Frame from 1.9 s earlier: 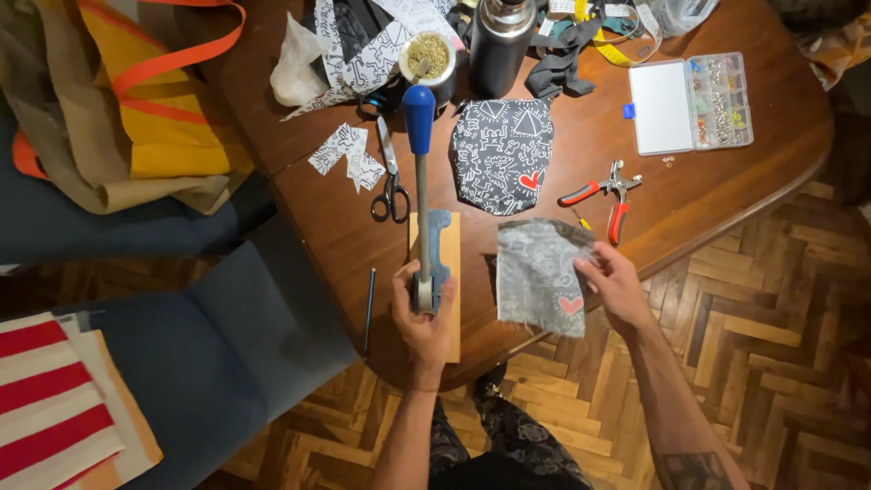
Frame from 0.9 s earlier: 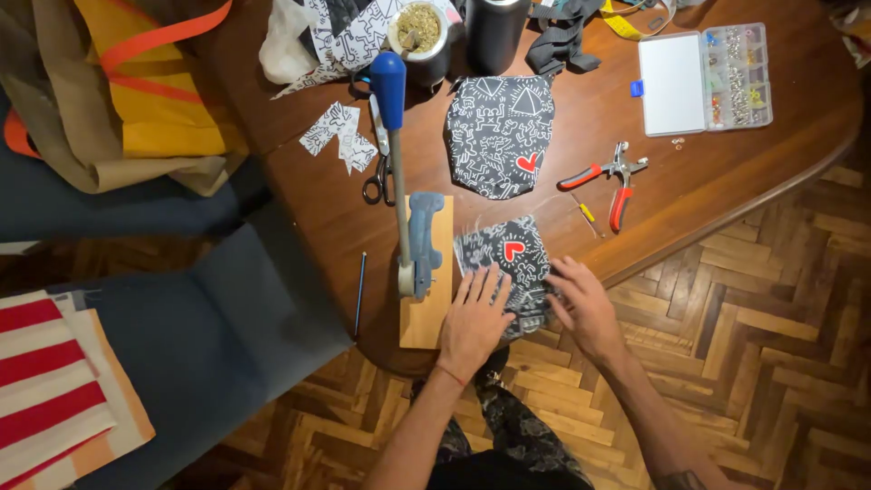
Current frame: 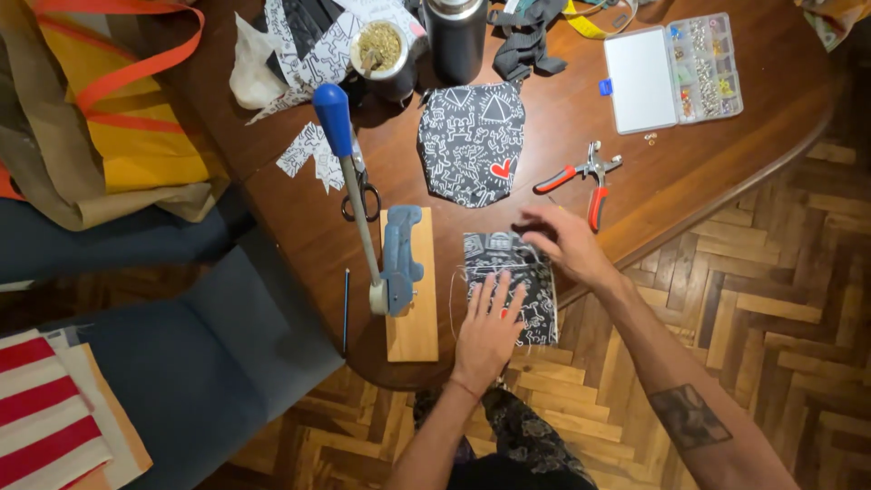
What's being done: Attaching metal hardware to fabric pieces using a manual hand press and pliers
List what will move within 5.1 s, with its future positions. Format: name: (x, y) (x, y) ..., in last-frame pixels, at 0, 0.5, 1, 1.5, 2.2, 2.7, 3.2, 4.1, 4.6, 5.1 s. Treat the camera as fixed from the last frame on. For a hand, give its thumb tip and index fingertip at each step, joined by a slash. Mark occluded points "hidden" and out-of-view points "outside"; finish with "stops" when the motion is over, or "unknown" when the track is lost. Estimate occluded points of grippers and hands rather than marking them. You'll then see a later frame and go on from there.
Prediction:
square black patterned fabric piece: (512, 286) (494, 274) (497, 278) (497, 270) (497, 279) stops
white plastic bag: (253, 68) (253, 68) (253, 68) (253, 68) (253, 68) (256, 60) (260, 153) (308, 239) (351, 247) (365, 245)
left hand: (522, 324)/(524, 287) (526, 315)/(509, 275) (524, 297)/(498, 250) (521, 306)/(496, 245) (331, 321)/(329, 311) (276, 88)/(231, 60) (250, 165)/(242, 149) (278, 257)/(270, 245) (296, 253)/(293, 259) (368, 321)/(356, 329)
right hand: (522, 240)/(521, 214) (517, 275)/(504, 247) (515, 270)/(509, 231) (498, 297)/(520, 233) (548, 269)/(568, 226) (507, 234)/(522, 198) (505, 359)/(467, 325) (315, 270)/(307, 256) (385, 269)/(382, 262) (365, 234)/(357, 226)

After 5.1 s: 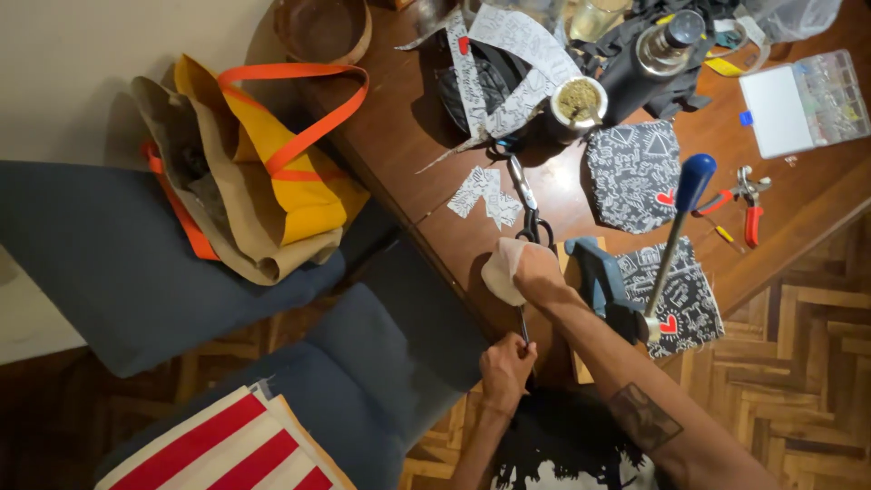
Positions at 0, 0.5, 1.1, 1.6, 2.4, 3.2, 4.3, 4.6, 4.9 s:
white plastic bag: (506, 272) (495, 278) (510, 262) (496, 249) (490, 188) (532, 176) stops
blue pencil: (524, 333) (445, 212) (457, 184) stops
small clear plastic bag: hidden hidden hidden hidden (534, 242) (518, 308) (528, 310) stops
small yellow paper label: hidden hidden hidden hidden (539, 245) (523, 311) (534, 311) stops
left hand: (534, 345)/(522, 354) (450, 232)/(443, 235) (506, 295)/(494, 237) (504, 289)/(474, 226) (474, 229)/(448, 208) (570, 174)/(581, 154) (555, 199)/(554, 207) (546, 201)/(549, 206) (531, 155)/(535, 162)
right hand: (517, 263)/(510, 256) (502, 278)/(511, 283) (511, 262)/(519, 257) (505, 249)/(517, 233) (549, 240)/(553, 243) (533, 309)/(531, 303) (542, 308)/(539, 302) stops

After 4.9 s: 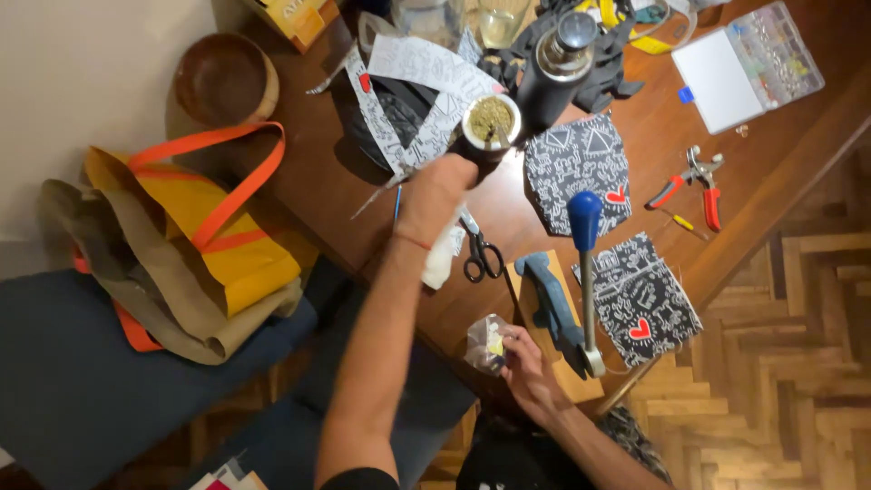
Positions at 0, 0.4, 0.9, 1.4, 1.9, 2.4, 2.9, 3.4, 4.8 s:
white plastic bag: (441, 256) (430, 233) (417, 249) (412, 248) (417, 246) (423, 247) (420, 227) (420, 235) (420, 235)
small clear plastic bag: (487, 343) (474, 321) (471, 258) (470, 247) (462, 246) (458, 249) (470, 266) (461, 336) outside
small yellow paper label: (495, 347) (482, 324) (472, 255) hidden hidden hidden (470, 265) (469, 342) outside
left hand: (463, 176)/(469, 182) (434, 225)/(431, 216) (427, 273)/(438, 271) (429, 269)/(440, 273) (440, 271)/(443, 268) (437, 272)/(441, 270) (421, 237)/(423, 224) (466, 366)/(448, 343) outside
right hand: (501, 340)/(497, 333) (487, 317)/(485, 308) (479, 250)/(483, 241) (463, 246)/(466, 227) (455, 259)/(451, 226) (455, 252)/(453, 224) (474, 277)/(483, 262) (468, 356)/(486, 329) outside

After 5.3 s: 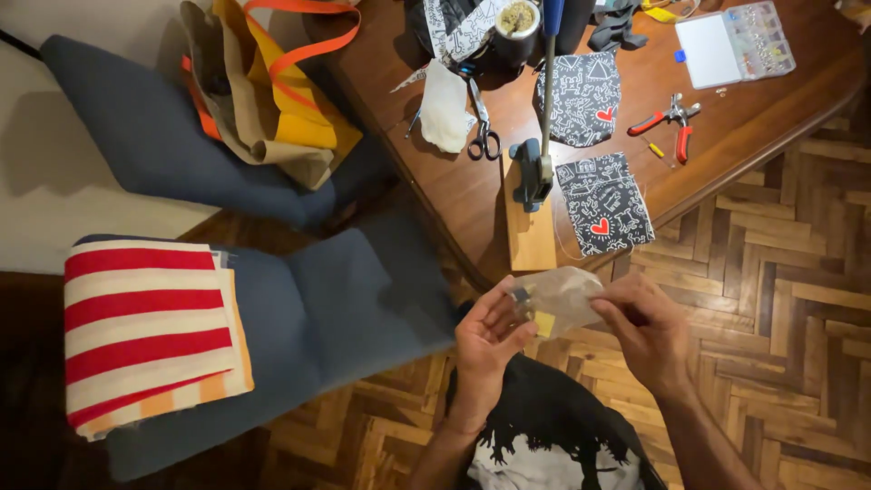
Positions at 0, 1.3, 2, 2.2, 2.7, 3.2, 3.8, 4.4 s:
small clear plastic bag: (555, 299) (469, 210) (466, 176) (472, 177) (470, 167) (459, 146) (469, 114) (466, 115)
small yellow paper label: (543, 323) (461, 232) (462, 190) (481, 193) (481, 194) (469, 181) stops
left hand: (536, 328)/(511, 280) (448, 213)/(454, 193) (452, 180)/(465, 152) (457, 173)/(470, 152) (447, 167)/(462, 151) (441, 153)/(452, 144) (454, 146)/(453, 113) (473, 168)/(486, 163)
right hand: (593, 307)/(595, 297) (499, 233)/(489, 235) (470, 194)/(478, 195) (471, 202)/(489, 197) (470, 204)/(489, 189) (469, 208)/(489, 197) (467, 202)/(486, 187) (474, 195)/(480, 181)

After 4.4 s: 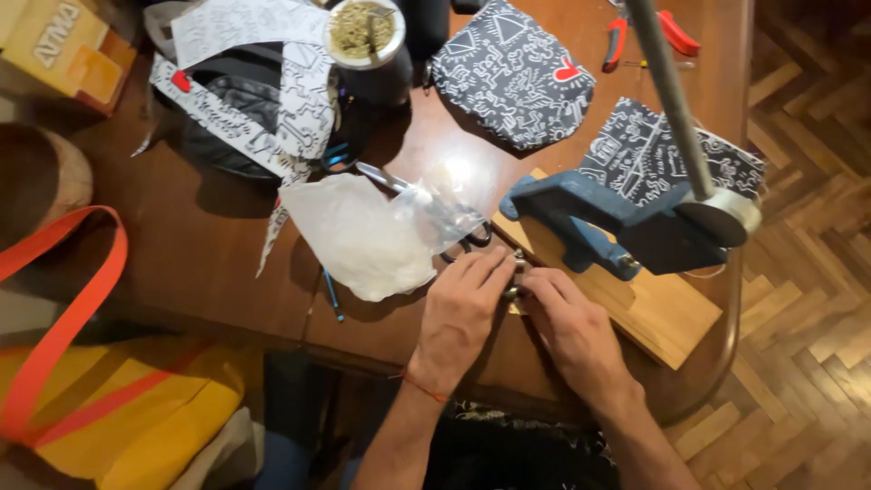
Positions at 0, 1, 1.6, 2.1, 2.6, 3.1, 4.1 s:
blue-banded metal die: (512, 290) (522, 297) (471, 318) (422, 310) (476, 308) (510, 307) (508, 304)
blue-banded metal die: (519, 259) hidden hidden hidden hidden hidden (651, 328)
left hand: (502, 278)/(514, 255) (534, 302)/(519, 268) (490, 319)/(471, 307) (423, 319)/(436, 299) (476, 314)/(494, 311) (519, 311)/(519, 296) (507, 308)/(512, 291)
right hand: (529, 307)/(517, 281) (637, 263)/(677, 287) (494, 251)/(503, 240) (522, 284)/(534, 299) (651, 278)/(677, 255) (619, 253)/(655, 224) (710, 316)/(656, 295)

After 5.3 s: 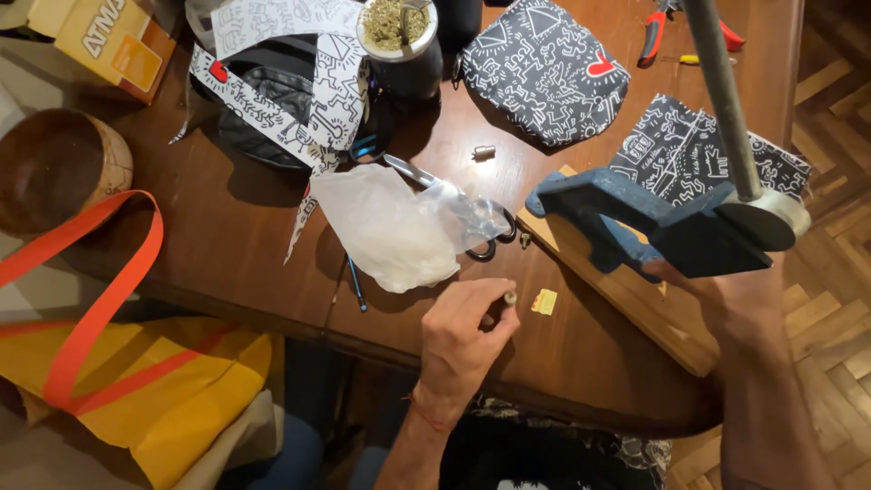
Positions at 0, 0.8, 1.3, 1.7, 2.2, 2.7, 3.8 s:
blue-banded metal die: (509, 298) hidden hidden (484, 264) stops
left hand: (503, 299)/(511, 288) (536, 250)/(504, 239) (539, 260)/(534, 248) (514, 297)/(510, 288) (476, 318)/(472, 318) (476, 313)/(469, 314) (473, 311)/(466, 312)
right hand: (640, 266)/(674, 241) (671, 261)/(691, 229) (638, 270)/(661, 252) (649, 255)/(679, 244) (661, 257)/(693, 236) (652, 255)/(687, 269) (521, 267)/(530, 269)

